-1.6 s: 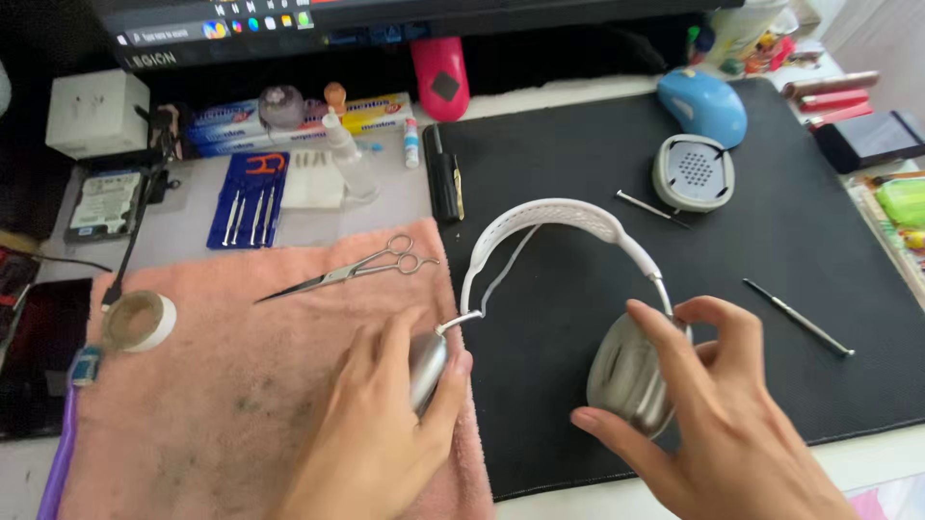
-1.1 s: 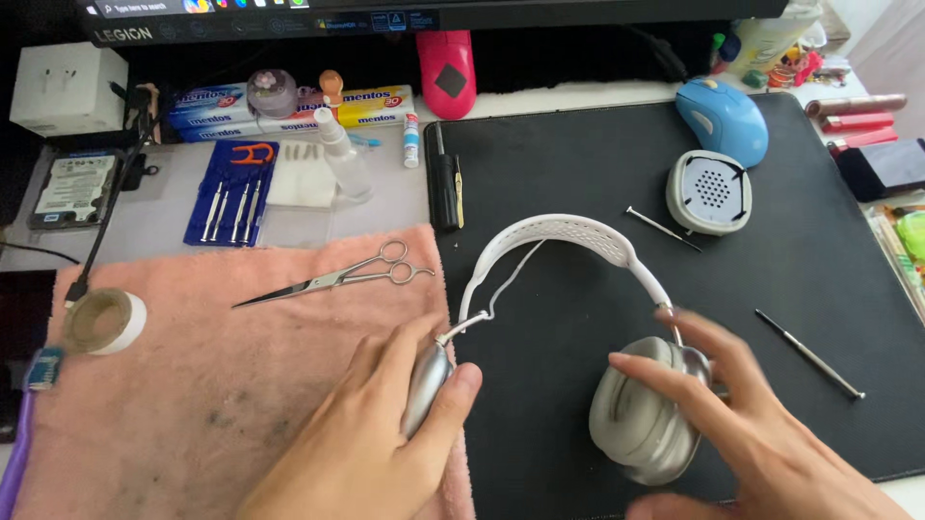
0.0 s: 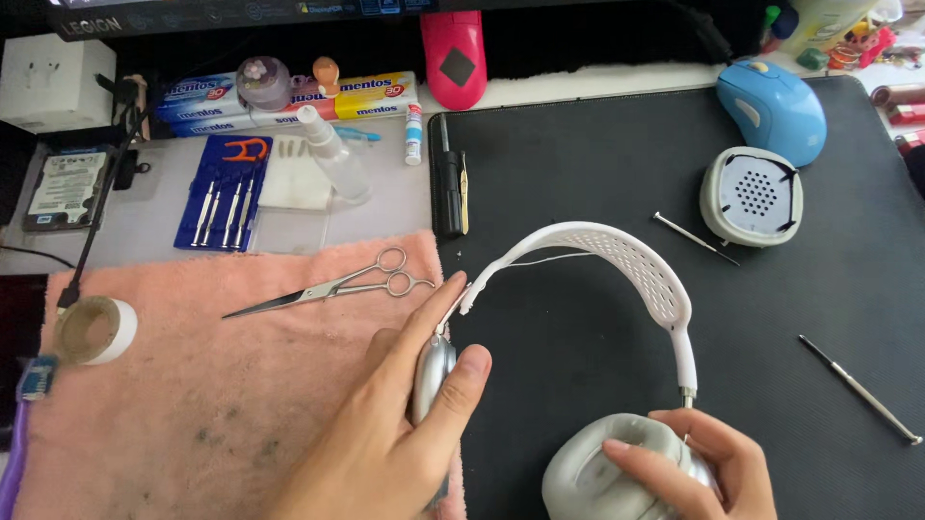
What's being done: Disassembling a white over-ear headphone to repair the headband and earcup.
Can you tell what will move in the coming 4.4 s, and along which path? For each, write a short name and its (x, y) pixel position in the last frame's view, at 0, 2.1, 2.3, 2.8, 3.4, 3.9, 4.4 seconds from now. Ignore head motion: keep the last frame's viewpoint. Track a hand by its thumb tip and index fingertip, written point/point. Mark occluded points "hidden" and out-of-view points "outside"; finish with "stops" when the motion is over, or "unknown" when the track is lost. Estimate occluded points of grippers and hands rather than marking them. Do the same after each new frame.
white over-ear headphones: (614, 248) (656, 292) (665, 297) (654, 293) (607, 293) (600, 296) (612, 301)
left hand: (477, 353)/(459, 278) (501, 313)/(500, 259) (505, 324)/(504, 261) (506, 324)/(499, 259) (509, 329)/(502, 256) (508, 326)/(463, 241) (512, 329)/(473, 252)
right hand: (610, 477)/(606, 436) (697, 457)/(666, 454) (712, 266)/(690, 252) (611, 253)/(594, 232) (498, 260)/(480, 280) (487, 274)/(486, 273) (506, 281)/(486, 263)

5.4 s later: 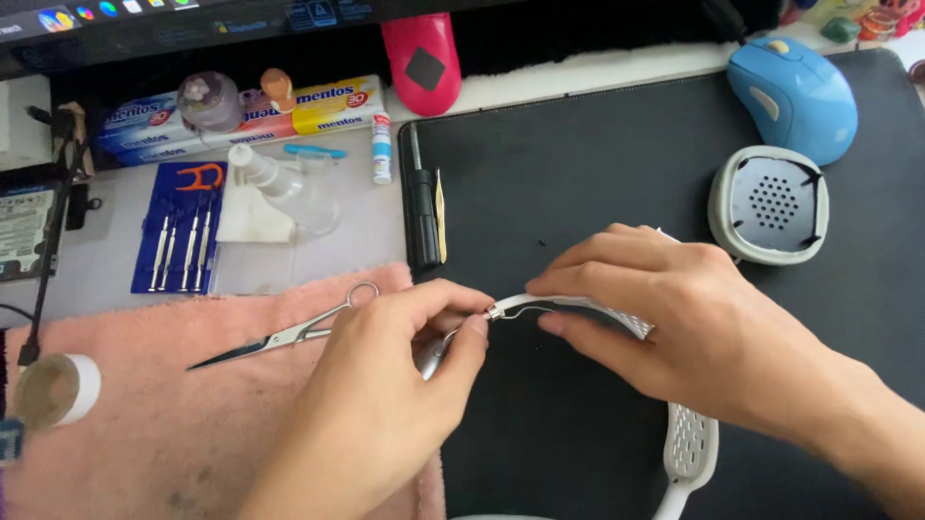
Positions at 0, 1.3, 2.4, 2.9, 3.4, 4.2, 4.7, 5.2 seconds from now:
white over-ear headphones: (636, 326) (677, 355) (644, 325) (648, 324) (642, 323) (644, 324) (649, 335) (653, 341)
small white plastic headband cover: hidden (620, 265) (529, 334) (531, 322) (525, 327) (528, 326) (533, 321) (537, 319)
left hand: (479, 325)/(500, 322) (505, 324)/(516, 320) (497, 315)/(517, 320) (495, 318)/(517, 313) (496, 316)/(518, 315) (503, 324)/(522, 317) (501, 325)/(516, 323) (503, 324)/(517, 323)
right hand: (545, 325)/(529, 295) (630, 289)/(617, 257) (556, 347)/(530, 321) (557, 336)/(557, 330) (560, 339)/(547, 331) (549, 326)/(561, 335) (536, 314)/(583, 274) (582, 304)/(571, 252)

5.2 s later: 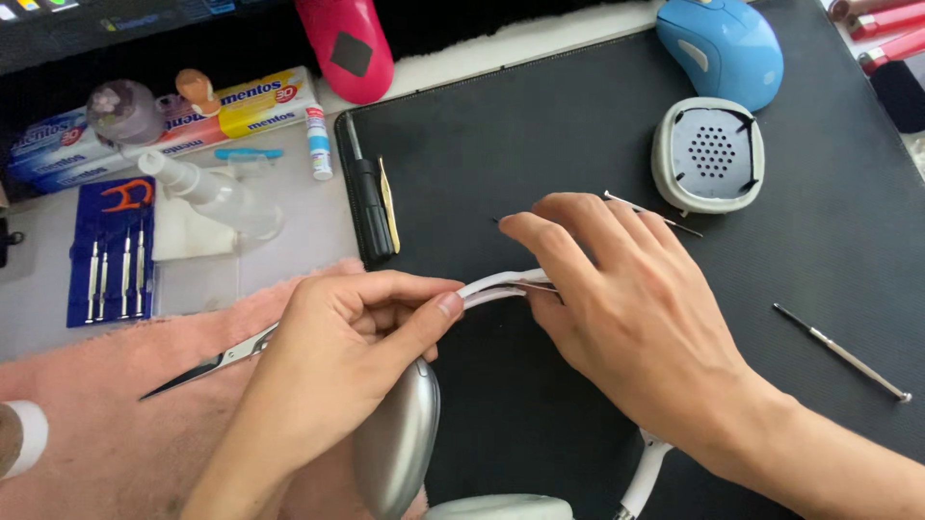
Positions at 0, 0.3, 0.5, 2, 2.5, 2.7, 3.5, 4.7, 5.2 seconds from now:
white over-ear headphones: (607, 300) (604, 302) (603, 299) (598, 285) (597, 288) (600, 296) (600, 293) (554, 306) (552, 292)
small white plastic headband cover: (493, 295) (492, 294) (490, 293) (487, 288) (488, 291) (496, 296) (493, 288) (440, 299) (443, 297)
left hand: (460, 304)/(475, 302) (458, 303)/(474, 300) (457, 300)/(472, 297) (455, 299)/(470, 296) (455, 301)/(470, 295) (464, 310)/(478, 300) (456, 302)/(472, 269) (393, 316)/(417, 288) (401, 308)/(431, 279)
right hand: (535, 274)/(516, 222) (541, 287)/(543, 251) (554, 278)/(567, 284) (559, 288)/(567, 288) (554, 295)/(578, 290) (525, 327)/(519, 266) (559, 291)/(517, 259) (477, 313)/(448, 283) (453, 307)/(446, 277)

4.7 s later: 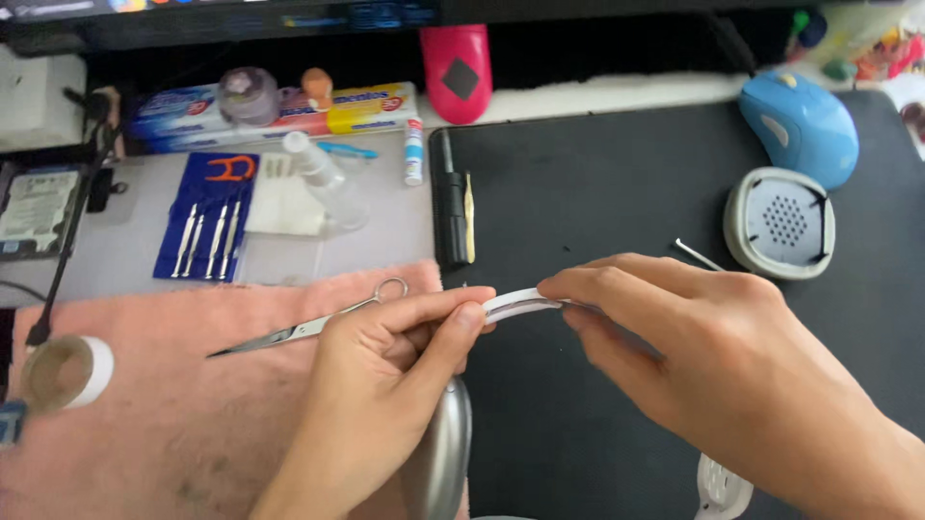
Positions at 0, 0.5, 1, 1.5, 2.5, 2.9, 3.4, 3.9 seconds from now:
white over-ear headphones: (643, 332) (646, 319) (642, 324) (649, 313) (613, 346) (704, 332) (795, 369) (651, 318)
left hand: (479, 317)/(500, 296) (490, 310)/(516, 290) (487, 314)/(513, 295) (479, 310)/(501, 290) (485, 318)/(504, 304) (600, 352)/(616, 335) (665, 396)/(676, 377) (504, 311)/(512, 298)
right hand: (570, 326)/(546, 293) (546, 317)/(543, 289) (556, 325)/(548, 291) (592, 331)/(561, 278) (608, 294)/(576, 276) (747, 354)/(718, 314) (821, 398)/(791, 349) (575, 359)/(571, 269)

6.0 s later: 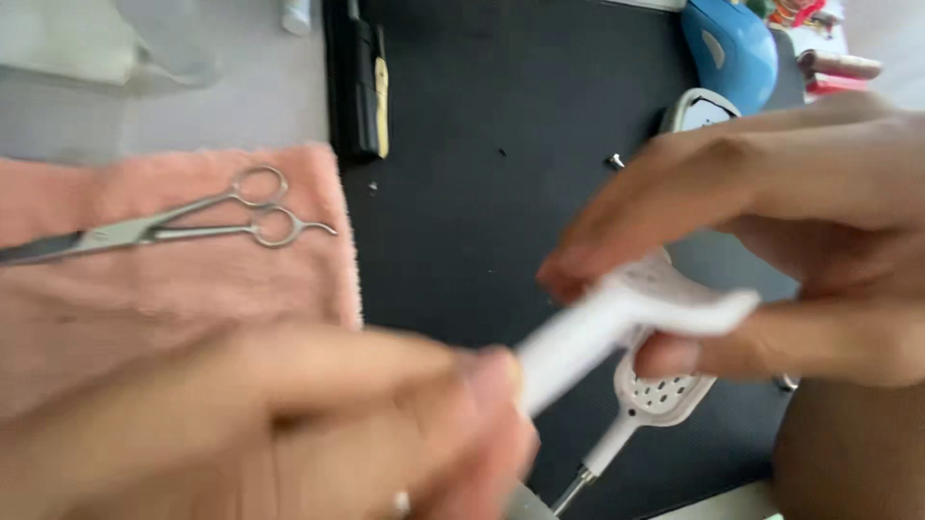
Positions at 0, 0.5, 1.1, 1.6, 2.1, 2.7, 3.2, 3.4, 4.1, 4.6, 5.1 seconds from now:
white over-ear headphones: hidden hidden (580, 224) (593, 224) (600, 221) (584, 236) (591, 236) (600, 232) (685, 234) (721, 258) (729, 262)
small white plastic headband cover: hidden hidden (445, 225) (442, 214) (440, 214) (447, 218) (451, 214) (451, 215) (486, 234) (511, 246) (519, 244)

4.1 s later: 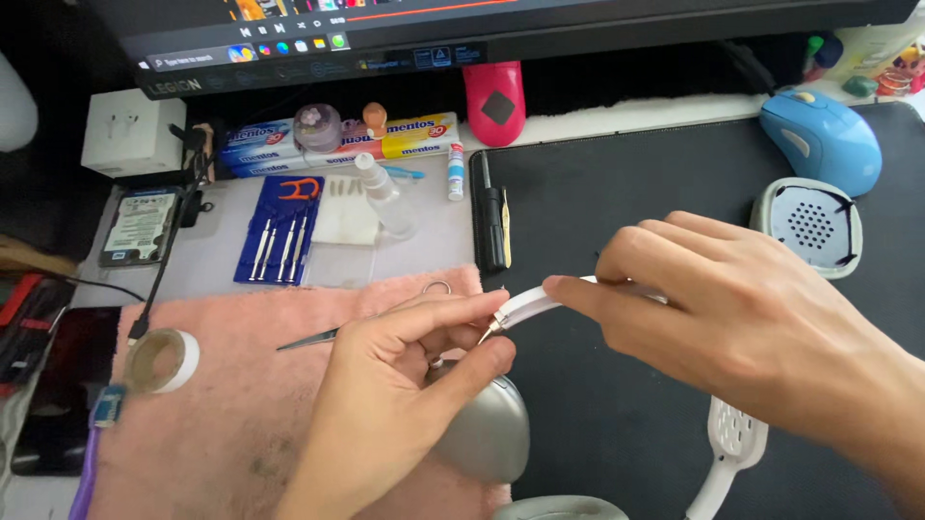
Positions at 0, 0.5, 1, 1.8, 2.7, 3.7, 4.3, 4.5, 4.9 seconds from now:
white over-ear headphones: (658, 303) (667, 317) (667, 318) (652, 317) (649, 328) (676, 343) (683, 347) (689, 343) (682, 349)
small white plastic headband cover: (530, 309) (538, 314) (541, 313) (540, 308) (555, 320) (576, 332) (585, 332) stops
left hand: (507, 348)/(514, 301) (505, 335)/(511, 300) (507, 340)/(516, 303) (502, 329)/(515, 301) (519, 338)/(529, 316) (565, 343)/(573, 329) (575, 338)/(569, 337) (574, 338)/(573, 338) (571, 338)/(577, 334)
right hand: (599, 295)/(559, 275) (588, 313)/(607, 303) (609, 310)/(571, 281) (595, 314)/(563, 283) (564, 333)/(579, 307) (586, 345)/(616, 338) (616, 357)/(610, 316) (632, 342)/(627, 315) (650, 352)/(638, 317)

